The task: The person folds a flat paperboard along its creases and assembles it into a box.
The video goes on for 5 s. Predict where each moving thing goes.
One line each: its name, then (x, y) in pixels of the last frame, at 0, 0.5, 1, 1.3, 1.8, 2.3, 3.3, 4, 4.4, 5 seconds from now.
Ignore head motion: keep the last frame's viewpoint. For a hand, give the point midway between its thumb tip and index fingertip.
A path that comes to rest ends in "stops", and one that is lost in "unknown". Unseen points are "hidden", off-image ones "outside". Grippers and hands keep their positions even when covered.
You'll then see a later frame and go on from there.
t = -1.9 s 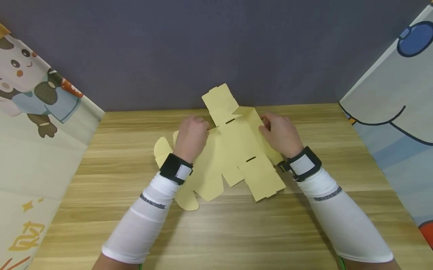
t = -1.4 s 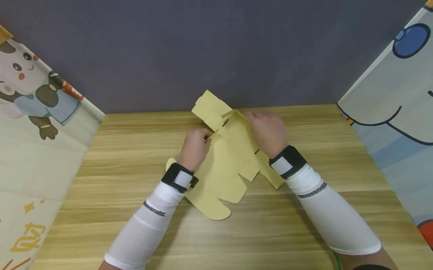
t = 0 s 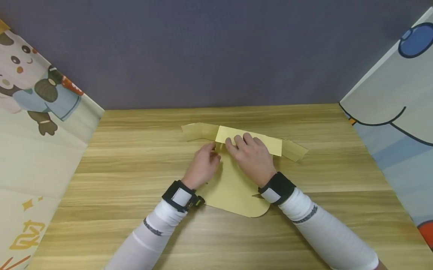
yellow paperboard box blank: (233, 159) (233, 159) (233, 160) (233, 160) (234, 161) (234, 161) (227, 162) (226, 161) stops
left hand: (219, 150) (200, 152) (194, 143) (204, 152) (216, 156) (218, 148) (213, 142) (211, 138) (208, 138) (207, 138)

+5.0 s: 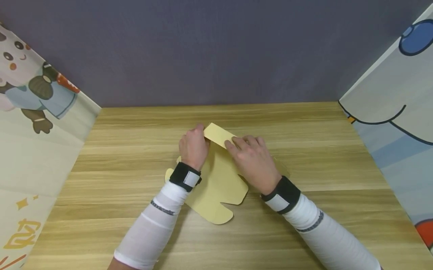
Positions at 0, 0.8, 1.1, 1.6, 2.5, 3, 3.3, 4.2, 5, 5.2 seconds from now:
yellow paperboard box blank: (222, 160) (223, 155) (226, 145) (229, 133) (249, 139) (246, 142) (246, 142) (245, 144) stops
left hand: (205, 136) (216, 131) (206, 122) (200, 116) (218, 135) stops
right hand: (233, 147) (232, 149) (234, 158) (248, 136) (258, 110) (246, 119) (244, 124) (241, 113) (233, 115) (231, 120)

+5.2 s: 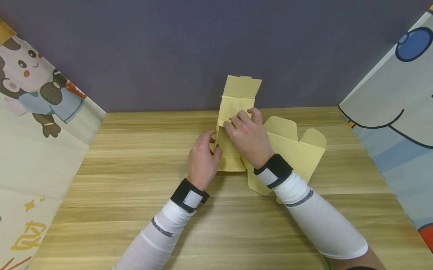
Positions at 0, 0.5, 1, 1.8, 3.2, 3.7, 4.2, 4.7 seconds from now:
right hand: (233, 123) (228, 127) (230, 125) (263, 81) (242, 122) (241, 130) (238, 133) (243, 122)

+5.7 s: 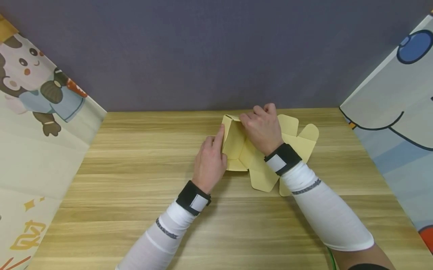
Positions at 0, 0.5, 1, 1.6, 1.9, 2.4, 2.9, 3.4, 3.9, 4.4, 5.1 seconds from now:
yellow paperboard box blank: (250, 150) (250, 151) (249, 151) (243, 137) (236, 127) (233, 124) (233, 121) (231, 136) (229, 134) (227, 134) (226, 141)
left hand: (224, 139) (226, 128) (230, 124) (212, 121) (200, 119) (196, 125) (202, 126) (209, 135) (201, 141) (200, 141) (202, 146)
right hand: (248, 116) (248, 118) (244, 119) (243, 121) (243, 150) (241, 161) (248, 145) (257, 133) (255, 138) (252, 144) (251, 155)

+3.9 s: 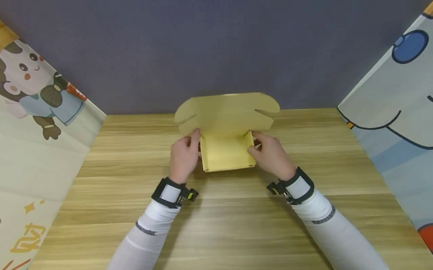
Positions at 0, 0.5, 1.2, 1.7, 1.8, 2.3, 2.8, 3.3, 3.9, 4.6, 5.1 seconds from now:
yellow paperboard box blank: (227, 135) (225, 135) (224, 142) (225, 143) (225, 143) (226, 143) (225, 143) (226, 143) (225, 142) (227, 139) (227, 139)
left hand: (199, 142) (198, 142) (201, 148) (201, 149) (202, 149) (202, 150) (195, 132) (196, 125) (197, 125) (199, 125) (202, 125)
right hand: (252, 138) (250, 144) (248, 155) (250, 158) (250, 158) (249, 157) (248, 155) (248, 155) (260, 125) (260, 123) (255, 123)

